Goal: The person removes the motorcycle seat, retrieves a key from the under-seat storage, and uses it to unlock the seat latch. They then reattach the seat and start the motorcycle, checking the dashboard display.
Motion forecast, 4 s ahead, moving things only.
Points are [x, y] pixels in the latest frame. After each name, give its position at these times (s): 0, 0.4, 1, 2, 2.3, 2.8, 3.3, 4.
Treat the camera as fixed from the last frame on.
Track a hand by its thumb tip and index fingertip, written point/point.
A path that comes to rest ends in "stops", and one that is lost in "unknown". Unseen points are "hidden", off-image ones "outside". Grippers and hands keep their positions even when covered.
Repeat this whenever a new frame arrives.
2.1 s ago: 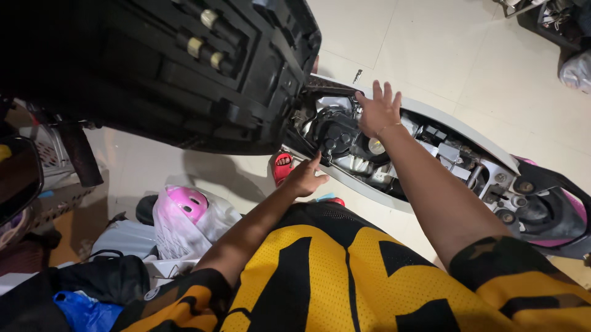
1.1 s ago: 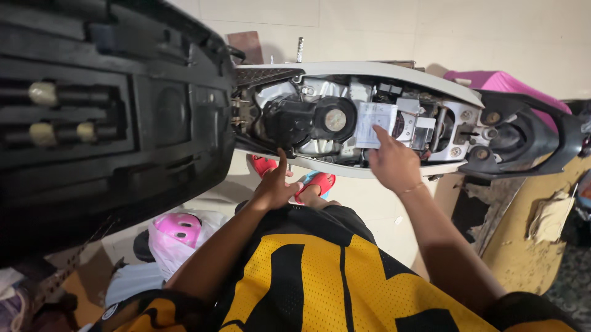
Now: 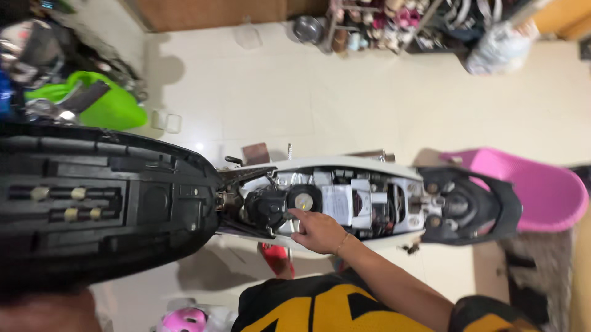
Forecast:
black motorcycle seat: [97, 205] [55, 200] [348, 185] [326, 201] [318, 199] [312, 201] [313, 219] [327, 219]
left hand: [38, 277]/[34, 249] [171, 271]/[151, 268] [363, 251]/[350, 227] [444, 207]/[411, 211] [450, 199]/[415, 208] [442, 198]/[414, 208] [440, 194]/[422, 213] [446, 175]/[433, 204]
right hand: [294, 237]/[291, 210] [358, 186]/[344, 176] [421, 161]/[399, 159] [425, 201]/[400, 177] [418, 197]/[393, 164] [419, 199]/[395, 162] [432, 193]/[398, 167] [461, 167]/[420, 171]

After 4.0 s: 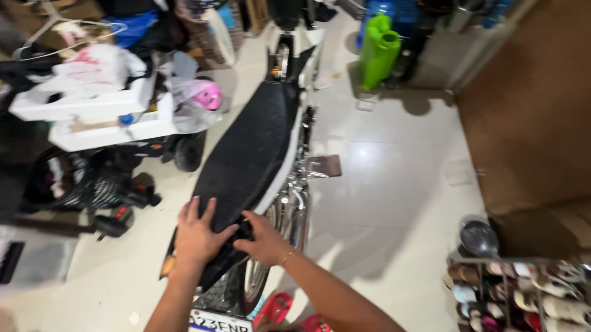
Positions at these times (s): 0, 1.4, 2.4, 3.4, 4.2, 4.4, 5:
black motorcycle seat: [242, 171] [239, 183] stops
T-handle tool with black and yellow grip: hidden hidden [319, 86] [319, 86] [330, 98] [333, 98] [373, 56]
left hand: [234, 228]/[210, 199] [334, 107]/[312, 91] [389, 46]/[376, 48] [336, 88]/[330, 89] [339, 101]/[334, 104] [343, 101]/[338, 104] [374, 59]/[371, 62]
right hand: [235, 246]/[246, 210] [341, 114]/[337, 109] [390, 40]/[386, 43] [362, 68]/[359, 70] [362, 65]/[360, 71] [363, 63]/[360, 68] [384, 59]/[379, 62]

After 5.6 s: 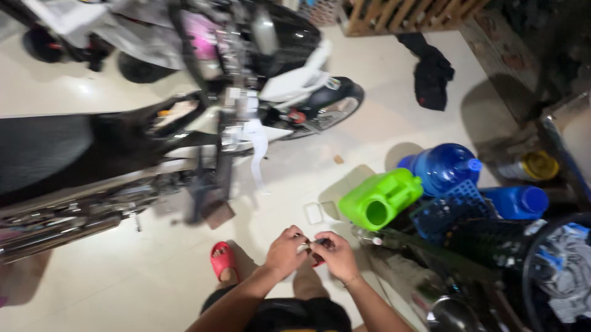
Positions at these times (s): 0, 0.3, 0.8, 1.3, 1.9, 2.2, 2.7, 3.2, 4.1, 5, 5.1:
T-handle tool with black and yellow grip: [310, 243] [231, 262] [151, 236] [148, 187] [156, 134] [154, 122] [168, 120] [159, 112] [120, 79] hidden hidden
left hand: [305, 251]/[305, 243] [215, 273]/[217, 271] [76, 279]/[65, 263] [94, 224]/[98, 220] [86, 148]/[102, 146] [103, 139]/[111, 134] [109, 129]/[116, 125] [111, 126]/[118, 125] [119, 103]/[120, 98] [135, 123]/[136, 121] [135, 124]/[137, 121]
right hand: [311, 247]/[313, 240] [242, 261]/[242, 256] [164, 232]/[163, 225] [161, 185]/[160, 177] [159, 133]/[170, 124] [157, 120]/[169, 110] [171, 118]/[181, 111] [178, 112]/[189, 113] [126, 80]/[123, 69] [144, 119]/[141, 114] [145, 121]/[142, 116]

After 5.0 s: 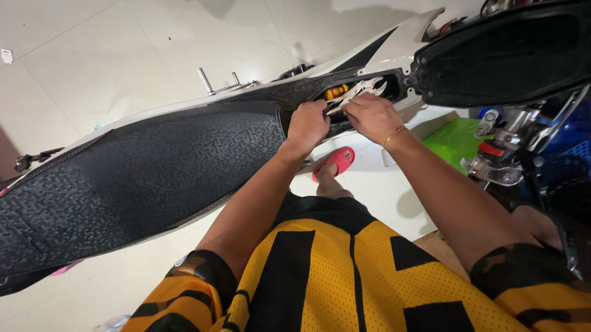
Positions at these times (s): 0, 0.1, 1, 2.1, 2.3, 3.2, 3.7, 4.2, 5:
black hinged compartment lid: [503, 55] [503, 55] [503, 55] [503, 55] [503, 55] [503, 63] [366, 100] [364, 97] [360, 98]
left hand: [328, 118]/[326, 112] [328, 118]/[326, 113] [342, 119]/[338, 126] [343, 118]/[337, 122] [342, 118]/[336, 124] [323, 139]/[329, 139] [292, 106]/[300, 110] [316, 142]/[315, 130] [263, 147]/[263, 142]
right hand: [350, 117]/[346, 111] [349, 119]/[345, 112] [357, 142]/[355, 115] [367, 165]/[368, 150] [364, 169]/[363, 156] [479, 97]/[491, 89] [354, 141]/[362, 120] [343, 140]/[336, 111] [290, 147]/[277, 117]

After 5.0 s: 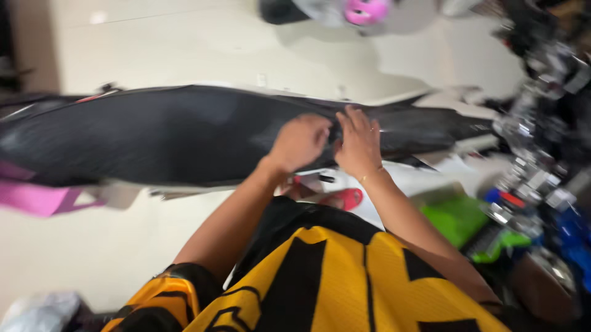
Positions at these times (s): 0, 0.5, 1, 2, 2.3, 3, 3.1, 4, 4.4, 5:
bunch of keys: [108, 88] [119, 91] [128, 93] [131, 93] [108, 37] [332, 153] [339, 156] [371, 126] [359, 128] [350, 126]
left hand: [322, 132]/[322, 130] [110, 83]/[107, 81] [116, 92]/[112, 95] [122, 90]/[113, 95] [110, 39]/[111, 34] [322, 146]/[327, 141] [331, 150]/[335, 143] [345, 161]/[347, 141] [343, 159]/[345, 140] [336, 161]/[340, 141]
right hand: [340, 144]/[339, 114] [204, 166]/[189, 129] [212, 165]/[201, 136] [212, 165]/[201, 136] [213, 164]/[202, 136] [331, 160]/[330, 158] [340, 163]/[340, 163] [374, 130]/[375, 125] [367, 132]/[367, 131] [360, 134]/[362, 134]

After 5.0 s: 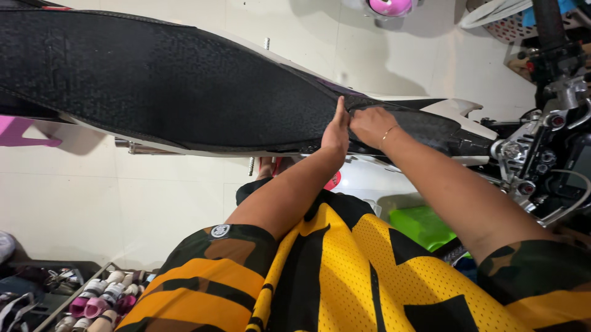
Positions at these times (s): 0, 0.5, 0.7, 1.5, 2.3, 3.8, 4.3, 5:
bunch of keys: [352, 115] [355, 124] [352, 128] [349, 127] [348, 127] [360, 133] [355, 133] [349, 128]
left hand: [330, 149]/[338, 129] [333, 150]/[339, 130] [332, 150]/[339, 129] [323, 154]/[331, 143] [361, 161]/[366, 141] [355, 168]/[357, 152] [349, 168]/[358, 144] [362, 156]/[358, 133]

